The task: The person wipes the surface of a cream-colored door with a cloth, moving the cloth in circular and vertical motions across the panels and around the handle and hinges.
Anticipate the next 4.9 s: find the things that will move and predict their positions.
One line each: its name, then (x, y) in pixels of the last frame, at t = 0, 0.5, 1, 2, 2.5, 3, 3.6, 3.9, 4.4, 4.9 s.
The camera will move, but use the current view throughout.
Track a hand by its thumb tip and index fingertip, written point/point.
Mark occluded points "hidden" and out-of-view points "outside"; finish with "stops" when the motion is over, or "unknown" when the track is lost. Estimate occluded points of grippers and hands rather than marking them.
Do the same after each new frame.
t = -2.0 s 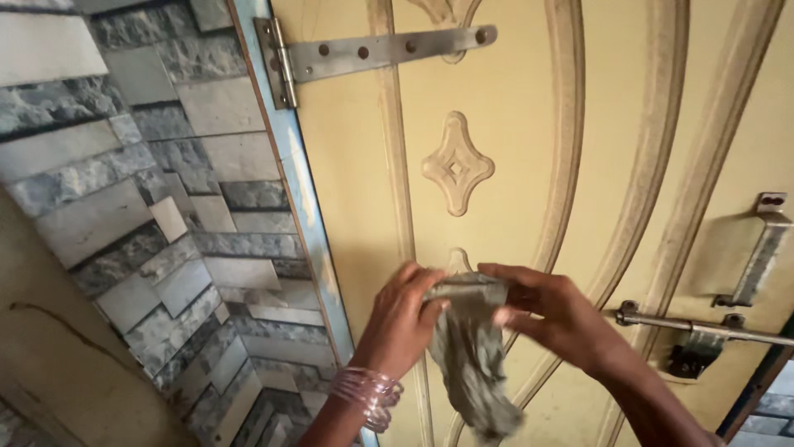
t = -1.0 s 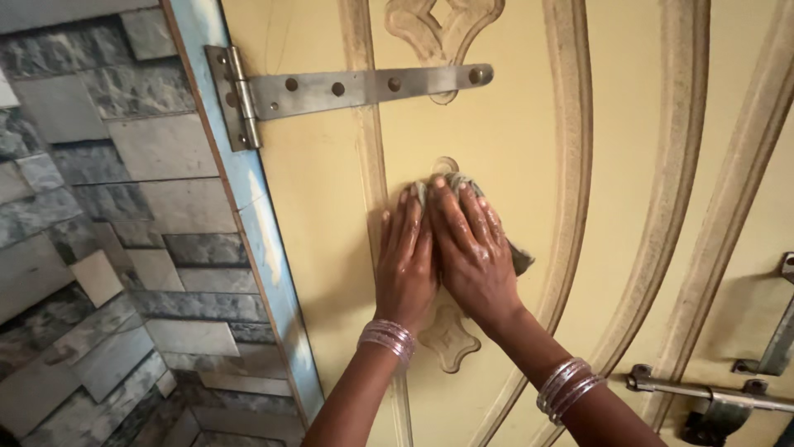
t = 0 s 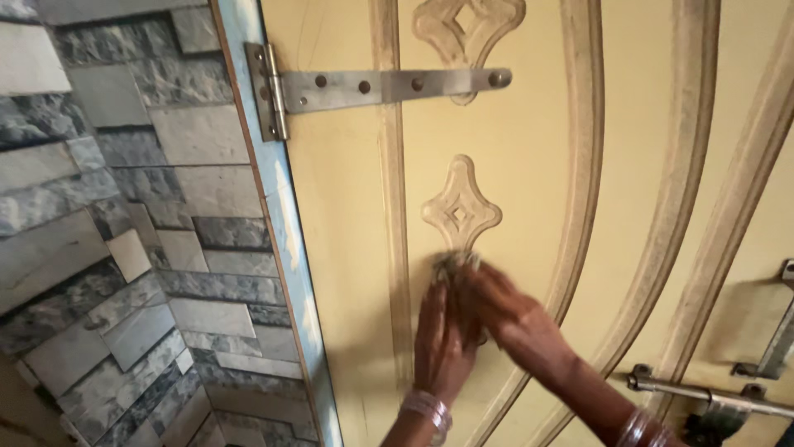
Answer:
grey-green cloth: (457, 276) (451, 177) (447, 237) (468, 213) (451, 264) (463, 270) (478, 277) (572, 185) (579, 114) (559, 289)
left hand: (469, 312)/(456, 274) (436, 216)/(435, 186) (443, 275)/(436, 255) (462, 253)/(459, 227) (447, 302)/(445, 276) (520, 216)/(500, 175) (492, 314)/(487, 286) (556, 195)/(567, 159) (571, 172)/(582, 142) (555, 326)/(561, 313)
right hand: (484, 303)/(453, 283) (455, 223)/(444, 187) (453, 273)/(443, 244) (466, 248)/(471, 212) (459, 303)/(456, 266) (507, 205)/(501, 168) (497, 314)/(496, 280) (577, 174)/(586, 138) (583, 151)/(599, 110) (562, 317)/(568, 287)

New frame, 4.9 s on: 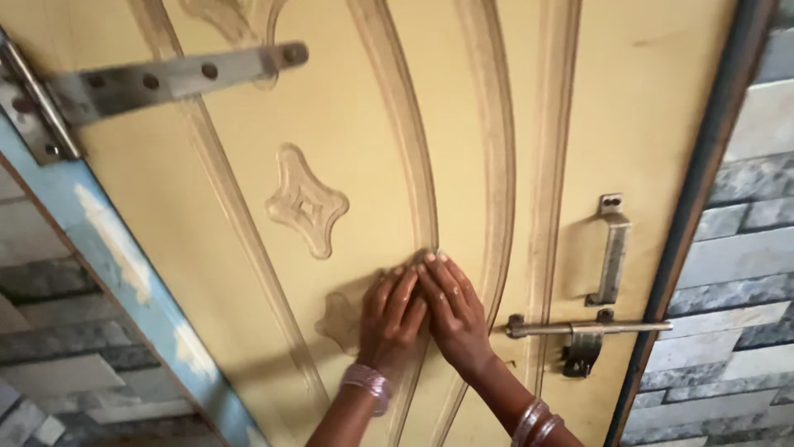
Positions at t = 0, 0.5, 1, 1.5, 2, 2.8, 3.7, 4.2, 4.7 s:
grey-green cloth: (418, 263) (436, 80) (429, 146) (443, 291) (407, 147) (414, 148) (430, 220) (432, 53) (422, 203)
left hand: (423, 300)/(423, 286) (410, 48)/(427, 3) (428, 186)/(435, 168) (433, 329)/(444, 313) (393, 143)/(407, 120) (408, 198)/(414, 171) (416, 267)/(428, 237) (434, 107)/(432, 58) (420, 251)/(422, 231)
right hand: (426, 290)/(421, 261) (444, 46)/outside (433, 177)/(440, 139) (447, 322)/(446, 296) (410, 161)/(418, 97) (415, 178)/(421, 135) (432, 249)/(434, 216) (428, 77)/(443, 19) (433, 234)/(426, 207)

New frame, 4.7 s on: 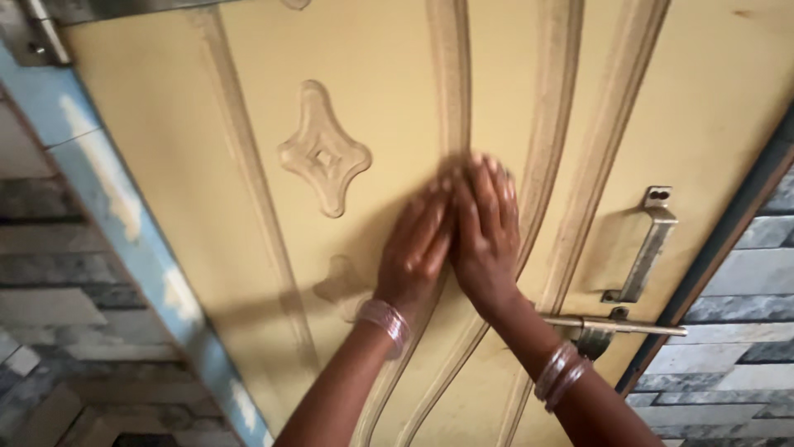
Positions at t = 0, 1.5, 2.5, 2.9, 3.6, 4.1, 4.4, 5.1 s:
grey-green cloth: (454, 171) (422, 230) (448, 58) (411, 258) (319, 98) (113, 77) (52, 28) (215, 142)
left hand: (444, 224)/(451, 202) (414, 268)/(416, 245) (407, 122)/(415, 110) (392, 288)/(397, 279) (305, 143)/(310, 126) (106, 131)/(105, 100) (106, 139)/(85, 100) (249, 198)/(216, 164)
right hand: (460, 207)/(459, 175) (426, 253)/(427, 224) (438, 89)/(441, 53) (419, 282)/(405, 260) (332, 144)/(312, 96) (119, 90)/(73, 36) (66, 87)/(27, 42) (237, 188)/(222, 152)

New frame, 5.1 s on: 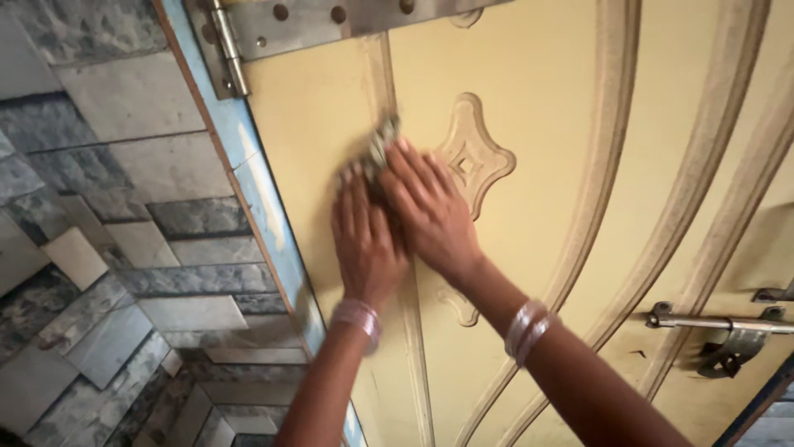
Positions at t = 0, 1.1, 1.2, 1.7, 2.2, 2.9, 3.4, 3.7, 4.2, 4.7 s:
grey-green cloth: (376, 159) (401, 311) (397, 274) (397, 109) (385, 108) (405, 274) (415, 362) (423, 350) (477, 271) (585, 84)
left hand: (401, 210)/(373, 179) (423, 340)/(399, 311) (419, 309)/(400, 279) (404, 107)/(389, 73) (404, 149)/(394, 128) (420, 303)/(412, 287) (427, 383)/(422, 369) (428, 369)/(429, 355) (479, 287)/(476, 258) (578, 57)/(600, 26)
right hand: (395, 201)/(385, 168) (414, 343)/(409, 307) (420, 311)/(406, 281) (410, 100)/(404, 74) (404, 152)/(391, 113) (417, 305)/(407, 287) (431, 383)/(418, 371) (435, 372)/(426, 358) (484, 282)/(480, 273) (604, 121)/(608, 76)

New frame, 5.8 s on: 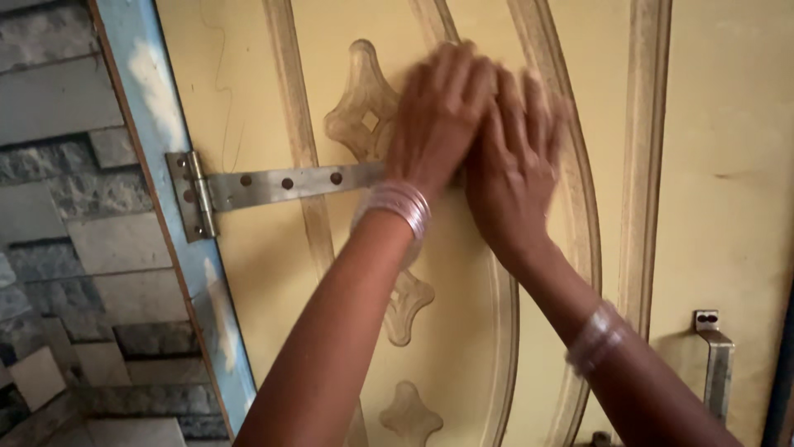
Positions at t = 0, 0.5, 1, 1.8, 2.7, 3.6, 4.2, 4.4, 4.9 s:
grey-green cloth: (469, 149) (472, 104) (441, 282) (511, 236) (436, 24) outside outside outside outside
left hand: (462, 94)/(480, 53) (453, 87)/(438, 94) (428, 94)/(446, 119) (429, 151)/(383, 134) (388, 103)/(407, 55) (227, 87)/(221, 33) (342, 50)/outside (300, 51)/outside (192, 60)/(182, 3)
right hand: (473, 126)/(489, 77) (494, 71)/(497, 70) (462, 199)/(470, 205) (526, 126)/(500, 119) (412, 92)/(418, 25) (225, 46)/outside outside outside (188, 6)/outside

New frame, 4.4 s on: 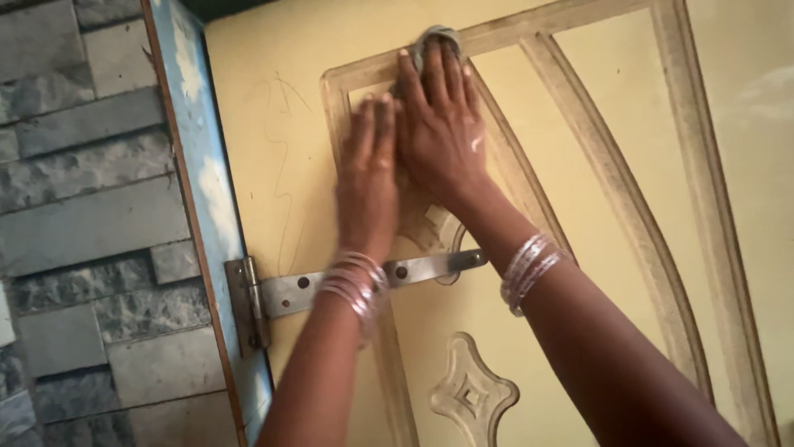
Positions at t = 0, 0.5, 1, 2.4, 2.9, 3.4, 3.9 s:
grey-green cloth: (432, 50) (281, 67) (242, 66) outside (628, 60) (679, 93) outside
left hand: (366, 155)/(391, 97) (263, 170)/(259, 123) (269, 175)/(238, 128) (505, 57)/outside (673, 11)/outside (721, 75)/outside (765, 206)/outside
right hand: (393, 97)/(409, 47) (265, 124)/(266, 79) (242, 126)/(232, 87) outside unknown

